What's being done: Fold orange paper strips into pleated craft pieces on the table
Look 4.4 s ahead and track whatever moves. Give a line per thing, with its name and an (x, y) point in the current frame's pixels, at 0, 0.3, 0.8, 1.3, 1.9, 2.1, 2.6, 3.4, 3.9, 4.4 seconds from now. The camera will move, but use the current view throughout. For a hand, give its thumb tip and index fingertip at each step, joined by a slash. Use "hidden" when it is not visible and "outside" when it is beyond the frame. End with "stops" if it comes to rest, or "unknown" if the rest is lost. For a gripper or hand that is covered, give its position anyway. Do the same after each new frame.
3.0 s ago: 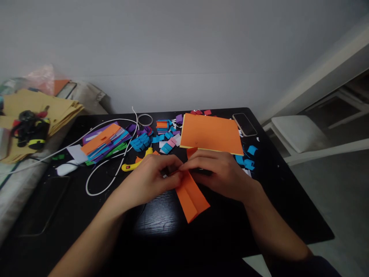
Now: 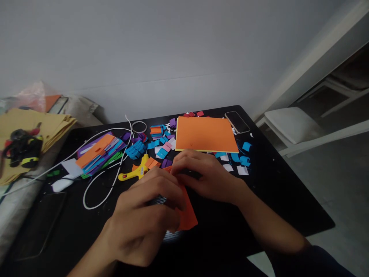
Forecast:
folded orange paper strip: (184, 199) (184, 199) (175, 188) (177, 167) (178, 167) (179, 168) (177, 174) (174, 193) (173, 185) (178, 171)
left hand: (178, 216)/(179, 234) (166, 191)/(174, 205) (169, 165)/(161, 170) (171, 183)/(175, 174) (169, 170)/(172, 170) (167, 170)/(170, 172) (168, 173)/(167, 175) (177, 165)/(175, 164) (170, 165)/(173, 162) (170, 161)/(173, 148)
right hand: (177, 174)/(171, 178) (178, 172)/(173, 173) (180, 168)/(178, 168) (189, 156)/(186, 155) (188, 157)/(186, 155) (188, 159)/(185, 157) (186, 157)/(182, 157) (181, 170)/(176, 169) (183, 163)/(175, 160) (178, 170)/(178, 148)

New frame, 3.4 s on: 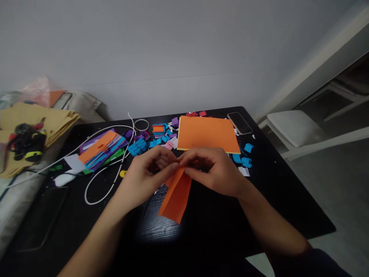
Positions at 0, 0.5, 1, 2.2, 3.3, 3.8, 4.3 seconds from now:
folded orange paper strip: (176, 191) (176, 183) (181, 169) (185, 171) (187, 178) (185, 173) (187, 176)
left hand: (180, 163)/(178, 162) (173, 163)/(176, 160) (173, 159)/(176, 147) (172, 157)/(171, 154) (178, 161)/(178, 156) (183, 160)/(180, 157) (180, 162)/(178, 162)
right hand: (184, 169)/(179, 168) (185, 161)/(178, 159) (181, 168)/(181, 146) (181, 157)/(177, 152) (180, 163)/(178, 155) (182, 158)/(183, 152) (183, 156)/(186, 155)

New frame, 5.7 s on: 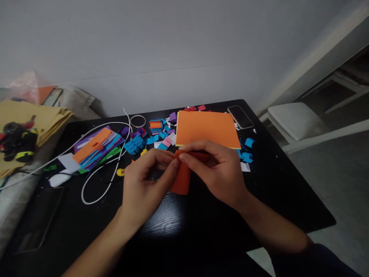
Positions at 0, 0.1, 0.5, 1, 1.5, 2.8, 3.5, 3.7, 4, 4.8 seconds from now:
folded orange paper strip: (182, 172) (183, 172) (184, 174) (182, 176) (185, 181) (185, 179) (187, 180) (187, 172) (183, 167) (185, 176)
left hand: (177, 161)/(176, 167) (176, 161)/(175, 166) (176, 162)/(174, 163) (172, 160)/(175, 154) (172, 159)/(175, 160) (173, 157)/(176, 159) (171, 156)/(175, 159) (173, 156)/(176, 152) (173, 156)/(173, 151) (170, 155)/(173, 153)
right hand: (180, 157)/(180, 151) (180, 157)/(180, 149) (181, 156)/(180, 153) (179, 160)/(178, 157) (179, 159)/(178, 158) (177, 158)/(178, 158) (180, 156)/(179, 158) (182, 148)/(182, 152) (185, 146)/(176, 143) (185, 161)/(175, 150)

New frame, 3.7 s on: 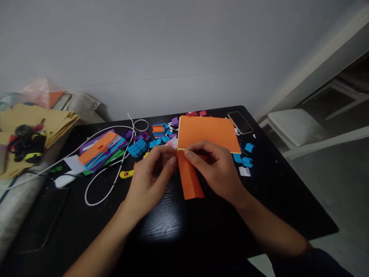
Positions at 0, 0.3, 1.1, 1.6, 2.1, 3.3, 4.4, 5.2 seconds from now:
folded orange paper strip: (189, 175) (185, 169) (186, 178) (186, 162) (184, 161) (181, 165) (186, 189) (186, 187)
left hand: (175, 159)/(179, 155) (175, 159)/(176, 154) (173, 158)/(176, 156) (178, 170)/(180, 161) (173, 161)/(176, 160) (177, 168)/(179, 163) (177, 163)/(179, 161) (179, 166)/(179, 164)
right hand: (185, 151)/(185, 155) (187, 149)/(179, 146) (187, 164)/(178, 153) (195, 153)/(190, 142) (190, 153)/(183, 142) (193, 152)/(185, 155) (188, 165)/(179, 165) (187, 162)/(182, 160)

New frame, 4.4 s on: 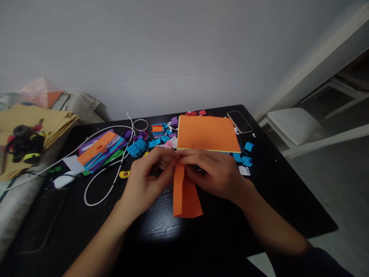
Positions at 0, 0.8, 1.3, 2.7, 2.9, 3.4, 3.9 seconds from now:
folded orange paper strip: (185, 189) (185, 187) (183, 190) (179, 194) (181, 192) (182, 188) (186, 184)
left hand: (177, 163)/(179, 161) (178, 165)/(178, 164) (175, 168)/(186, 166) (171, 170)/(187, 167) (173, 170)/(185, 166) (175, 167)/(180, 160) (173, 164)/(179, 162)
right hand: (187, 164)/(178, 165) (186, 162)/(181, 160) (186, 165)/(182, 156) (184, 169)/(180, 164) (185, 167)/(182, 161) stops

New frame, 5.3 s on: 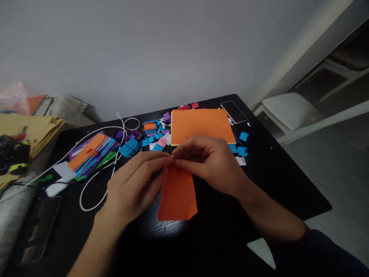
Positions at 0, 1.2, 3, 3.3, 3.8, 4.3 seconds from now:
folded orange paper strip: (177, 191) (172, 193) (172, 191) (169, 191) (170, 191) (172, 190)
right hand: (170, 164)/(173, 157) (172, 164)/(173, 158) (174, 163)/(171, 162) (174, 159)/(171, 162) (174, 162)/(172, 165) (174, 166)/(172, 167)

